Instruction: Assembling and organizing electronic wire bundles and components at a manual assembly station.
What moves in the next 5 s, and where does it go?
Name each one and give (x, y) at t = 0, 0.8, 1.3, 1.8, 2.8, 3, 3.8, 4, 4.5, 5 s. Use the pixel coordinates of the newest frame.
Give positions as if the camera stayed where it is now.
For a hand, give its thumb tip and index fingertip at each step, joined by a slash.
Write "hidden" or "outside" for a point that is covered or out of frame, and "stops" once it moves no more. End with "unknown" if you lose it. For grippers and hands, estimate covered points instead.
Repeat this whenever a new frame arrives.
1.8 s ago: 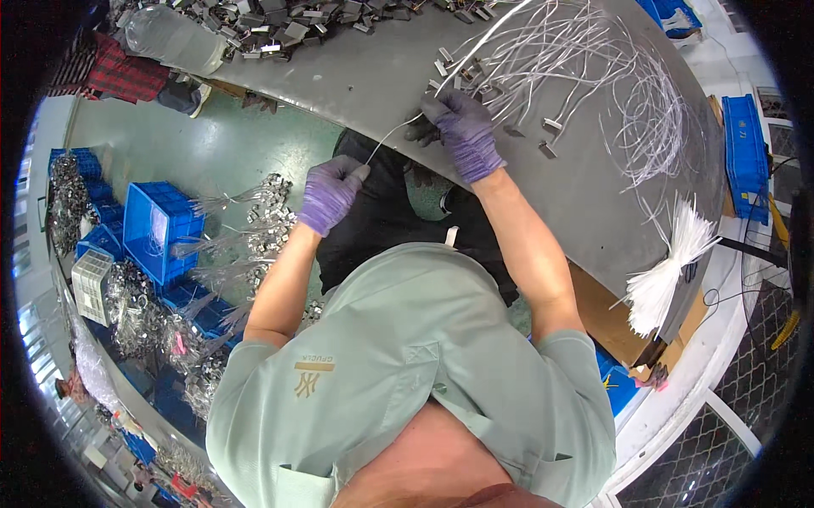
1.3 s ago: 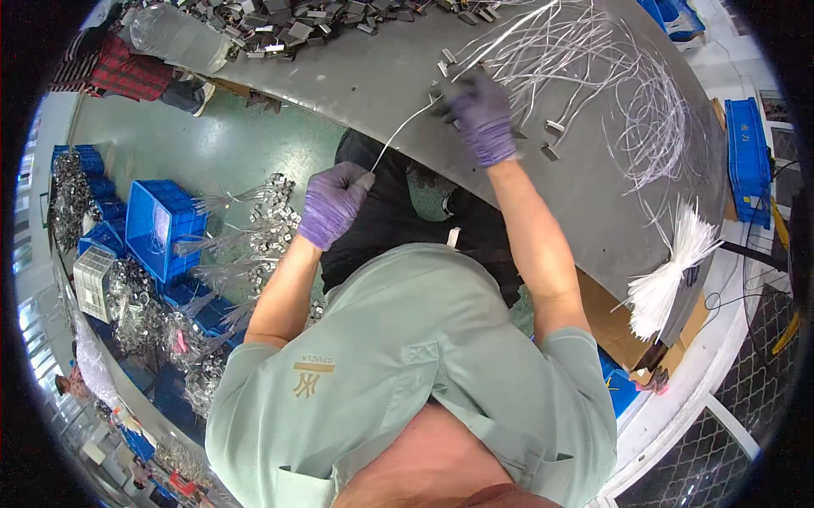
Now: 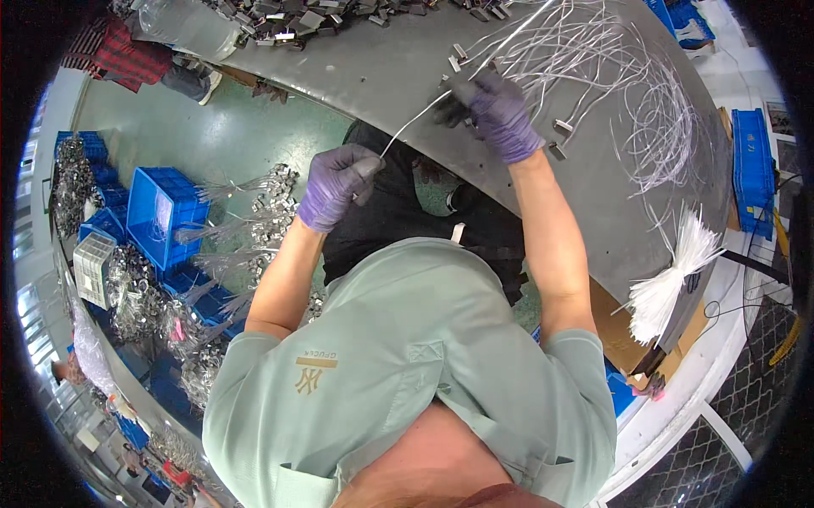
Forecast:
silver wire with metal end piece: (471, 77) (474, 81) (489, 92) (476, 92) (460, 98) (457, 104) (479, 80) (488, 80) (489, 80) (472, 100)
left hand: (374, 158)/(377, 165) (391, 151)/(394, 160) (406, 152)/(405, 160) (411, 141)/(415, 159) (389, 151)/(384, 153) (385, 143)/(381, 144) (389, 157)/(387, 168) (380, 157)/(380, 166) (389, 160)/(389, 174) (394, 152)/(395, 161)
right hand: (451, 88)/(447, 93) (452, 79)/(425, 86) (562, 39)/(538, 45) (432, 104)/(420, 89) (458, 83)/(449, 78) (461, 82)/(446, 82) (505, 59)/(503, 52) (527, 49)/(521, 42) (504, 59)/(492, 64) (482, 77)/(471, 83)

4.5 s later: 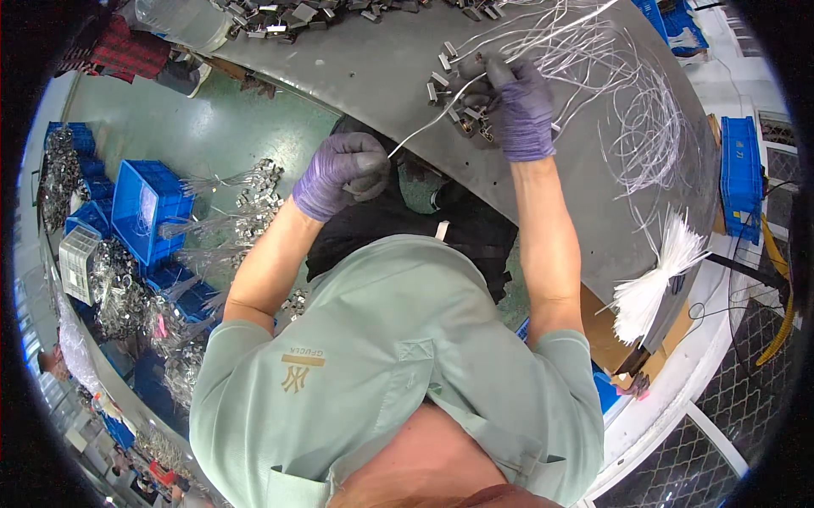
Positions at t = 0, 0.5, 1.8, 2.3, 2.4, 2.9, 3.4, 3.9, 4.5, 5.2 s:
silver wire with metal end piece: (478, 77) (461, 96) (530, 103) hidden hidden hidden hidden hidden hidden hidden
bundle of silver wires with metal end pieces: (553, 48) (553, 48) (553, 48) (539, 66) (534, 65) (511, 64) (490, 78) (480, 67) (465, 24) (556, 0)
tangle of clear plastic strands: (646, 135) (646, 135) (646, 135) (646, 135) (646, 135) (646, 135) (646, 135) (646, 135) (662, 147) (658, 136)
left hand: (375, 155)/(374, 169) (380, 147)/(381, 156) (490, 104)/(492, 82) (524, 64)/(496, 42) (533, 76)/(498, 54) (507, 92)/(480, 75) (479, 84)/(477, 73) (467, 79)/(464, 63) (448, 48)/(465, 25) (525, 36)/(546, 5)
right hand: (494, 57)/(482, 62) (471, 74)/(460, 80) (583, 77)/(563, 80) (531, 106)/(538, 106) (513, 93)/(519, 98) (447, 100)/(459, 84) (461, 130)/(470, 119) (490, 103)/(494, 90) (699, 137)/(682, 112) (629, 10)/outside

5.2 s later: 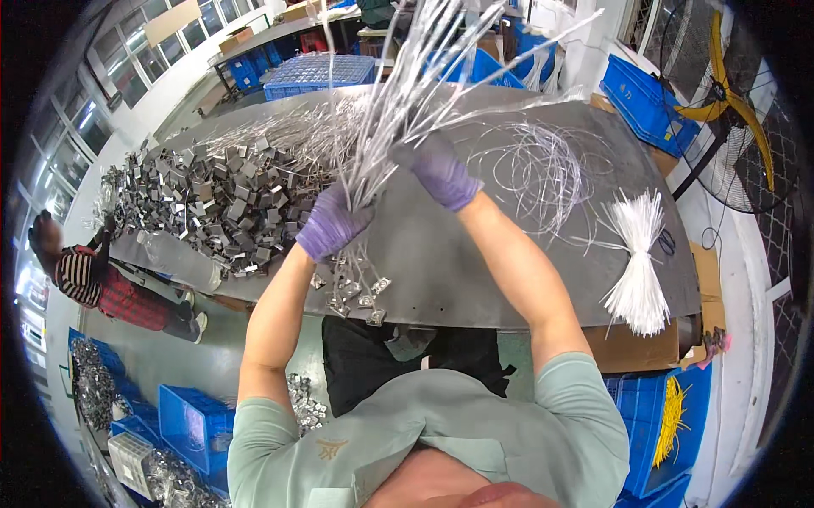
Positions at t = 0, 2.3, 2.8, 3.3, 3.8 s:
bundle of silver wires with metal end pieces: (366, 178) hidden hidden (366, 218) (376, 204)

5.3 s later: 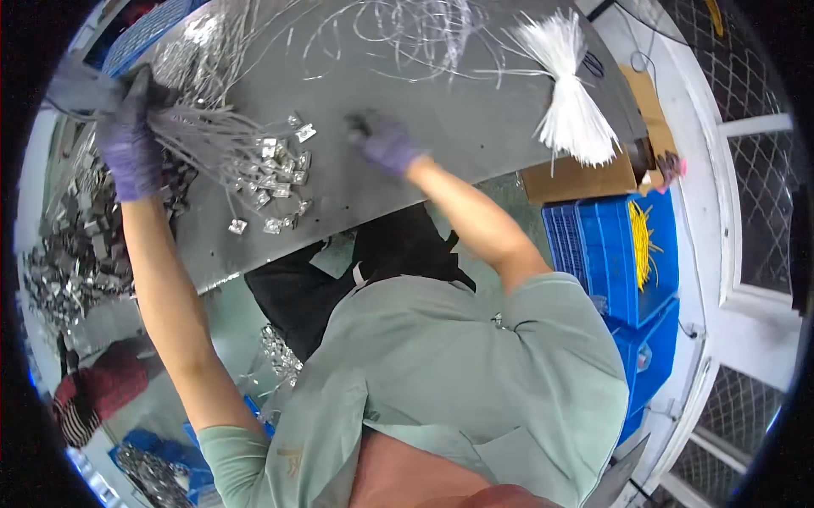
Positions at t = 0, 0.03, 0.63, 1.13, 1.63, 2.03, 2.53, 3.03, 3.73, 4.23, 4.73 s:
bundle of silver wires with metal end pieces: (172, 124) (162, 130) (162, 125) (162, 76) (168, 78) (171, 41) (174, 83) (186, 81) (197, 82) (146, 105) (167, 137)
white tie strip: hidden hidden hidden (254, 27) (207, 68) (184, 81) (150, 105) (186, 89) (183, 95) (149, 129) (130, 153)
left hand: (151, 71)/(156, 71) (148, 71)/(153, 71) (168, 59)/(170, 57) (196, 72)/(190, 57) (197, 90)/(196, 64) (198, 86)/(205, 66) (156, 85)/(199, 64) (167, 73)/(202, 71) (148, 131)/(165, 124) (108, 151)/(137, 99) (169, 114)/(145, 94)
right hand: (353, 134)/(351, 117) (375, 133)/(375, 116) (528, 161)/(535, 162) (272, 35)/(269, 28) (343, 32)/(341, 36) (110, 242)/(117, 211) (135, 5)/(141, 15) (165, 64)/(164, 87) (191, 48)/(192, 58) (158, 108)/(128, 113) (138, 127)/(98, 135)

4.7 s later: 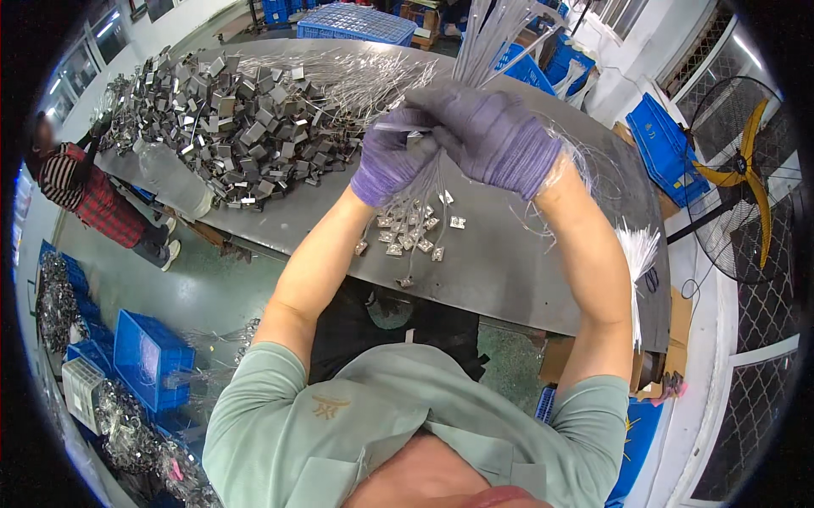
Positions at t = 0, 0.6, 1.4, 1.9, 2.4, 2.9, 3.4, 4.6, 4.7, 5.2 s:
bundle of silver wires with metal end pieces: (439, 150) (419, 162) (430, 141) (427, 134) (434, 134) (434, 135) (452, 129) (455, 128) (453, 132) (439, 153)
white tie strip: (410, 130) (420, 122) (431, 113) (429, 110) (438, 119) (438, 124) hidden (437, 131) (440, 123) (449, 130)
left hand: (443, 138)/(435, 109) (427, 119)/(435, 99) (429, 116)/(429, 98) (422, 115)/(419, 103) (386, 122)/(388, 112) (405, 113)/(409, 132) (469, 149)/(472, 129) (459, 126)/(442, 109) (454, 126)/(444, 113) (424, 147)/(421, 139)
right hand: (441, 129)/(420, 101) (441, 113)/(438, 96) (443, 121)/(442, 109) (440, 116)/(439, 110) (470, 128)/(475, 117) (442, 149)/(444, 138) (471, 134)/(457, 119) (467, 112)/(454, 105) (468, 115)/(454, 110) (461, 114)/(466, 105)

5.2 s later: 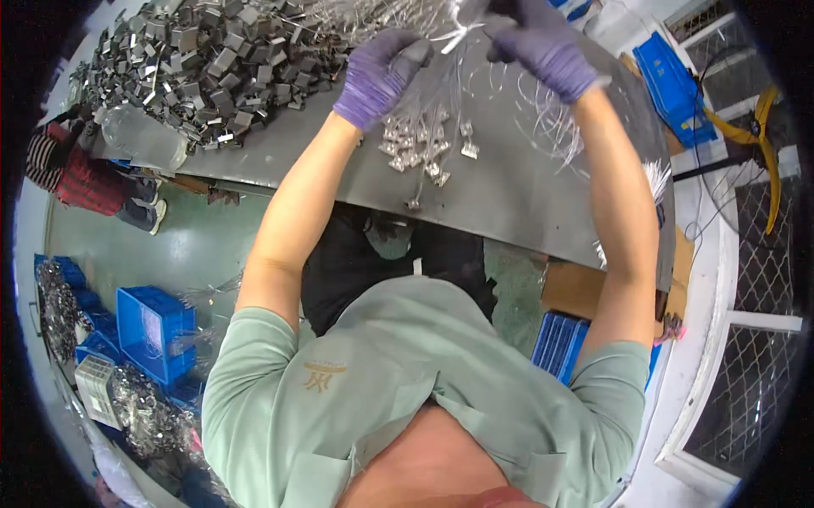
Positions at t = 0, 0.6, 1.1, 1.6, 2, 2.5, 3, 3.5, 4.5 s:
bundle of silver wires with metal end pieces: (450, 57) (596, 284) (575, 374) (550, 394) (550, 394) hidden hidden hidden hidden
small bunch of silver wires with metal end pieces: hidden hidden hidden hidden hidden hidden (389, 37) (395, 82) (417, 86)
left hand: (428, 54)/(422, 45) (321, 150)/(326, 148) (380, 163)/(382, 163) (386, 211)/(385, 211) (373, 219)/(373, 221) (347, 170)/(339, 166) (391, 66)/(388, 49) (393, 113)/(388, 97) (430, 60)/(424, 55)
right hand: (476, 14)/(479, 6) (663, 258)/(668, 251) (591, 376)/(594, 379) (513, 352)/(517, 348) (591, 197)/(594, 200) (626, 155)/(623, 156) (565, 143)/(563, 143) (518, 161)/(517, 161) (501, 186)/(501, 183)

